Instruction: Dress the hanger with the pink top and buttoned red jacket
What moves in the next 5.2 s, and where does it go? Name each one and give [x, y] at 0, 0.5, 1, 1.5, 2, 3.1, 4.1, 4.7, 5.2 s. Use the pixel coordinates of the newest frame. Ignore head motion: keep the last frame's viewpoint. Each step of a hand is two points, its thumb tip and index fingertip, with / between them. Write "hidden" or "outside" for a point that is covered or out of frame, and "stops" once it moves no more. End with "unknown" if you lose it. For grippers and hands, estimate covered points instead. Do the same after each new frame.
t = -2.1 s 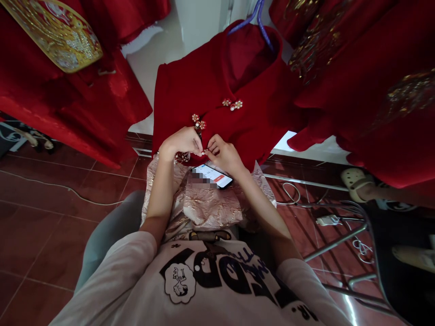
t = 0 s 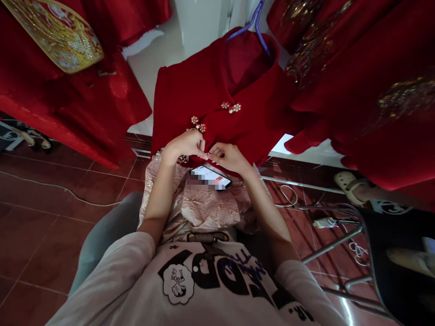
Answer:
red jacket with flower buttons: [217, 103] [217, 102] [218, 103] [218, 103] [223, 100] [228, 111] [234, 84] [228, 115] [237, 126]
pink brocade top: [206, 202] [206, 202] [206, 202] [206, 202] [206, 202] [206, 202] [215, 177] [218, 173] [219, 173]
purple clothes hanger: [255, 25] [255, 25] [255, 25] [255, 25] [255, 25] [255, 25] [250, 45] [253, 35] [253, 35]
left hand: [203, 158]/[200, 156] [209, 151]/[205, 144] [201, 116]/[200, 124] [203, 122]/[201, 131] [225, 114]/[228, 106] [235, 103]/[236, 108] [162, 76]/[161, 72] [172, 120]/[169, 123] [180, 72]/[181, 73]
right hand: [207, 156]/[209, 157] [212, 155]/[214, 155] [215, 156]/[220, 157] [218, 162]/[222, 161] [235, 170]/[242, 169] [243, 127]/[242, 113] [289, 83]/[289, 103] [299, 89]/[298, 108] [305, 91]/[302, 95]

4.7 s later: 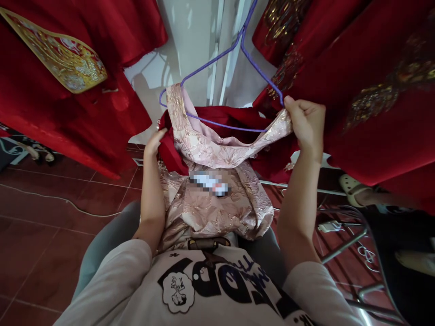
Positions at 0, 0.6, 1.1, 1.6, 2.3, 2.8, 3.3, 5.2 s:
red jacket with flower buttons: [221, 125] [226, 136] [226, 136] [226, 136] [226, 136] [226, 136] [226, 136] [156, 135]
pink brocade top: [216, 179] [217, 179] [217, 176] [214, 189] [217, 192] [218, 193] [216, 191] [201, 181]
left hand: [171, 131]/[168, 134] [176, 90]/[177, 89] [158, 85]/[164, 94] [177, 108]/[178, 117] [232, 138]/[231, 143] [231, 138]/[230, 143] [237, 139]/[236, 144] [141, 60]/[144, 75]
right hand: [284, 100]/[285, 117] [290, 102]/[288, 105] [296, 102]/[291, 103] unknown

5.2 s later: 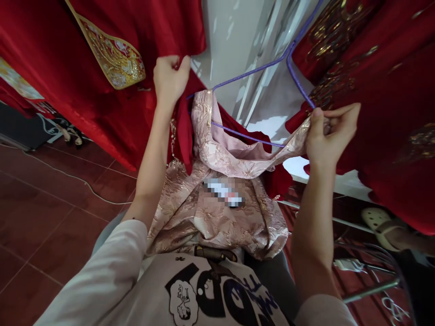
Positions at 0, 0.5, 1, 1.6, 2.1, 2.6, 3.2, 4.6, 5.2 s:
red jacket with flower buttons: [187, 136] [232, 112] [240, 116] [259, 113] [249, 114] [252, 114] [255, 113] [242, 116] [242, 118]
pink brocade top: [223, 188] [223, 211] stops
left hand: [182, 62]/[183, 76] [236, 89]/[228, 100] [235, 96]/[224, 107] [233, 94]/[231, 102] [239, 94]/[230, 105] [236, 100]/[236, 109] [242, 98]/[239, 104] [244, 135]/[242, 120] [245, 145]/[249, 142]

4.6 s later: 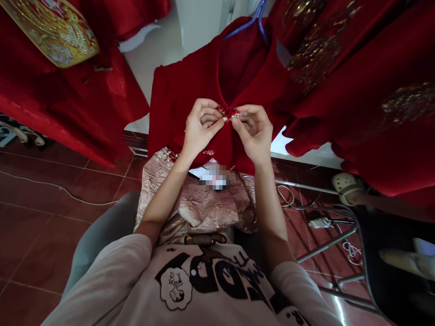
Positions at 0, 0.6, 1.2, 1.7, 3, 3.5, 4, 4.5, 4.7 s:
left hand: [222, 117]/[219, 101] [223, 128]/[227, 124] [226, 127]/[227, 128] [228, 137]/[240, 118] [188, 124]/[190, 127] [194, 128]/[200, 131] [199, 129]/[200, 128] [198, 134]/[202, 128] [198, 133]/[199, 129]
right hand: [231, 120]/[232, 109] [231, 121]/[229, 110] [227, 124]/[227, 107] [227, 130]/[237, 99] [252, 165]/[257, 144] [208, 142]/[210, 132] [205, 133]/[204, 123] stops

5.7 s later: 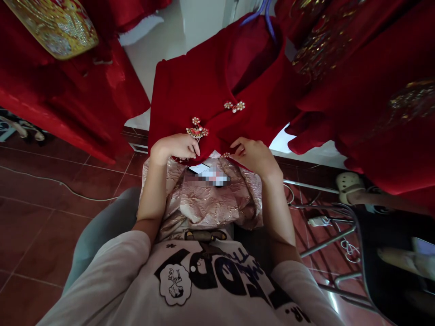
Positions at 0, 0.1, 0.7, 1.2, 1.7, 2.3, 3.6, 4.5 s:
left hand: [190, 157]/[198, 159] [192, 157]/[200, 160] [199, 161]/[201, 161] [197, 158]/[197, 154] [194, 154]/[194, 153] [190, 153]/[197, 153] unknown
right hand: [231, 156]/[229, 151] [226, 157]/[226, 154] [207, 158]/[212, 157] [204, 155]/[206, 155] [204, 153]/[203, 153] [220, 144]/[219, 145] [204, 158]/[207, 157] [202, 159]/[206, 158]

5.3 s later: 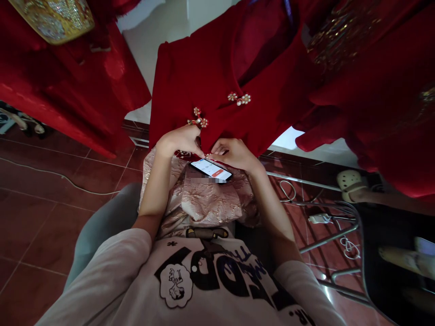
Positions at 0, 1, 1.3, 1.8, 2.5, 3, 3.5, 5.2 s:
red jacket with flower buttons: [224, 87] [225, 87] [224, 87] [230, 91] [230, 94] [231, 94] [229, 95] [218, 116]
pink brocade top: [207, 196] [207, 196] [207, 196] [207, 196] [207, 196] [207, 196] [207, 196] [212, 171]
left hand: [201, 156]/[201, 150] [203, 121]/[198, 124] [199, 122]/[196, 122] [241, 107]/[243, 96] [237, 102]/[239, 94] [238, 106]/[243, 96] [247, 102]/[247, 96] [171, 118]/[166, 103]
right hand: [207, 157]/[212, 156] [215, 164]/[222, 160] [216, 162]/[223, 158] [227, 166]/[235, 162] [243, 163]/[242, 157] [241, 162]/[240, 157] [245, 141]/[244, 136] [307, 72]/[305, 80]

